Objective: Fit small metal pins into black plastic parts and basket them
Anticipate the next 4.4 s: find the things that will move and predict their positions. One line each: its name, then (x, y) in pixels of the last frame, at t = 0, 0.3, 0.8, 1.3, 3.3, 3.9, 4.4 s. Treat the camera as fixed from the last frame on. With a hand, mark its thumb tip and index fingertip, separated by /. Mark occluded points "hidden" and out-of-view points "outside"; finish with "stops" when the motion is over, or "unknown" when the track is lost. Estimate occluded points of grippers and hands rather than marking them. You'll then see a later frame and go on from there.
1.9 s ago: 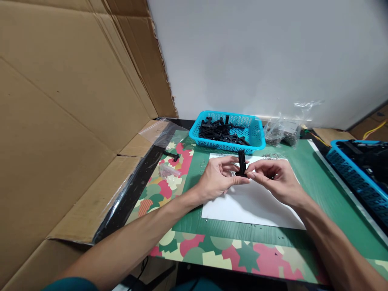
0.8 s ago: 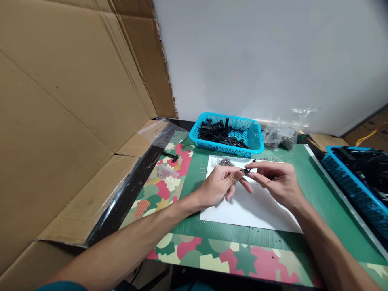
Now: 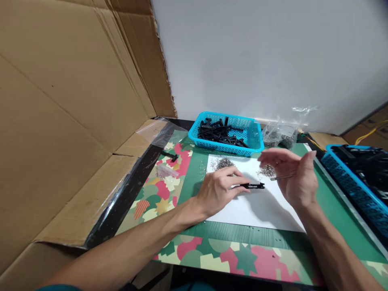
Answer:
black plastic part: (252, 186) (253, 192) (252, 194) (251, 195) (347, 111) hidden hidden
left hand: (249, 189)/(250, 183) (247, 195)/(248, 191) (247, 197)/(246, 196) (245, 192)/(244, 198) (376, 109)/(370, 114) (221, 123)/(216, 124) (223, 123)/(222, 117)
right hand: (312, 149)/(263, 156) (268, 155)/(263, 190) (254, 159)/(259, 192) (248, 163)/(261, 192) (261, 144)/(255, 159) (271, 150)/(263, 164) (289, 148)/(268, 165)

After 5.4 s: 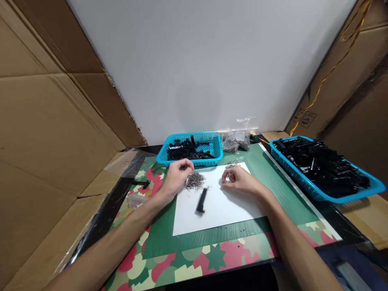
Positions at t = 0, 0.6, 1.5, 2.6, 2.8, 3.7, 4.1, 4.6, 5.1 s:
black plastic part: (202, 200) hidden hidden (197, 190) (205, 205) (195, 190) (197, 198) (199, 196) (202, 202)
small metal pin: hidden hidden hidden (215, 183) (211, 189) (204, 196) (207, 190) (208, 188) hidden
left hand: (192, 166)/(193, 170) outside outside (201, 197)/(200, 182) (206, 209)/(208, 205) (196, 192)/(190, 195) (201, 196)/(200, 195) (199, 200)/(199, 198) (203, 205)/(206, 205)
right hand: (223, 187)/(224, 186) (225, 188)/(227, 189) (219, 181)/(223, 184) (214, 185)/(216, 184) (211, 190)/(213, 188) (205, 196)/(206, 198) (206, 190)/(208, 194) (210, 189)/(210, 192) (209, 195)/(212, 200)

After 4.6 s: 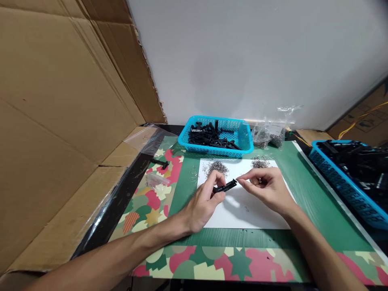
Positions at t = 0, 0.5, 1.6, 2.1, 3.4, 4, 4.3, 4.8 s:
black plastic part: (226, 187) (225, 193) (218, 187) (221, 186) (230, 191) (229, 191) (229, 188) (233, 196)
left hand: (226, 191)/(224, 188) (227, 197)/(229, 196) (228, 186)/(229, 189) (227, 188)/(228, 190) (231, 198)/(235, 190) (231, 198)/(236, 189) (230, 195)/(235, 184) (233, 202)/(238, 193)
right hand: (239, 181)/(237, 184) (234, 187)/(235, 192) (229, 186)/(225, 186) (231, 187)/(230, 192) (240, 184)/(240, 189) (240, 184)/(239, 191) (239, 175)/(240, 174) (257, 160)/(246, 183)

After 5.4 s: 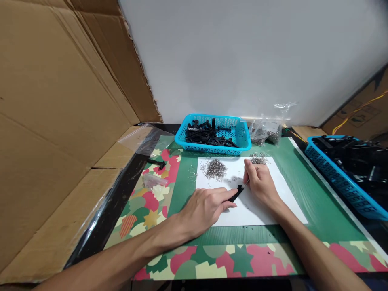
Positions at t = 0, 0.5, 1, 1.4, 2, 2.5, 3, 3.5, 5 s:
black plastic part: (235, 195) (235, 193) (228, 186) (233, 179) (225, 167) (222, 167) (222, 168) (224, 174) (229, 172)
small metal pin: hidden hidden hidden hidden hidden (225, 180) (224, 181) (226, 185) (234, 193)
left hand: (232, 204)/(239, 193) (234, 199)/(239, 190) (231, 191)/(234, 183) (230, 190)/(238, 185) (228, 183)/(232, 179) (224, 180)/(225, 184) (222, 182)/(222, 185) (224, 187)/(226, 189) (227, 183)/(226, 169)
right hand: (245, 159)/(245, 185) (248, 158)/(247, 185) (254, 155)/(258, 167) (241, 171)/(241, 173) (239, 167)/(240, 173) (225, 179)/(227, 184) (228, 181)/(227, 186) (230, 186)/(229, 188) (236, 187)/(229, 188)

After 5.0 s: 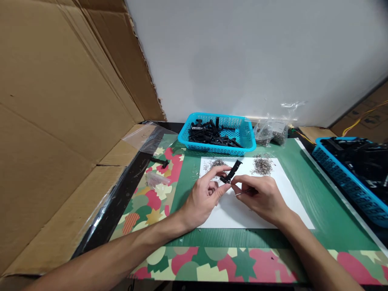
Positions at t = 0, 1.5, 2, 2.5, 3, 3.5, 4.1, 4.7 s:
black plastic part: (232, 172) (232, 172) (235, 175) (234, 173) (231, 171) (234, 172) (235, 179) (233, 183)
left hand: (231, 184)/(229, 169) (232, 185)/(230, 172) (229, 180)/(233, 175) (233, 186)/(231, 171) (230, 185)/(225, 166) (232, 185)/(231, 172) (225, 179)/(236, 177) (231, 185)/(225, 181)

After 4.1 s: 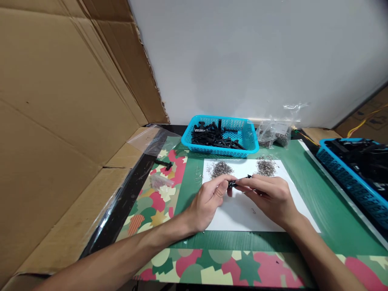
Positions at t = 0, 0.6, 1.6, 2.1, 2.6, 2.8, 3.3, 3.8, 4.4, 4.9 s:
black plastic part: (239, 181) (237, 185) (238, 207) (240, 208) (240, 209) (243, 206) (244, 188) (238, 182) (252, 162) outside
left hand: (229, 181)/(239, 179) (235, 187)/(229, 183) (241, 211)/(237, 210) (241, 210)/(236, 213) (236, 205)/(233, 214) (242, 211)/(236, 213) (235, 192)/(231, 188) (233, 192)/(230, 186) (227, 183)/(227, 169) (226, 181)/(230, 178)
right hand: (242, 185)/(236, 185) (240, 186)/(238, 191) (243, 179)/(243, 207) (236, 179)/(243, 209) (236, 179)/(246, 211) (254, 169)/(252, 203) (277, 153)/(278, 176) (249, 183)/(248, 181) (264, 159)/(263, 163) outside

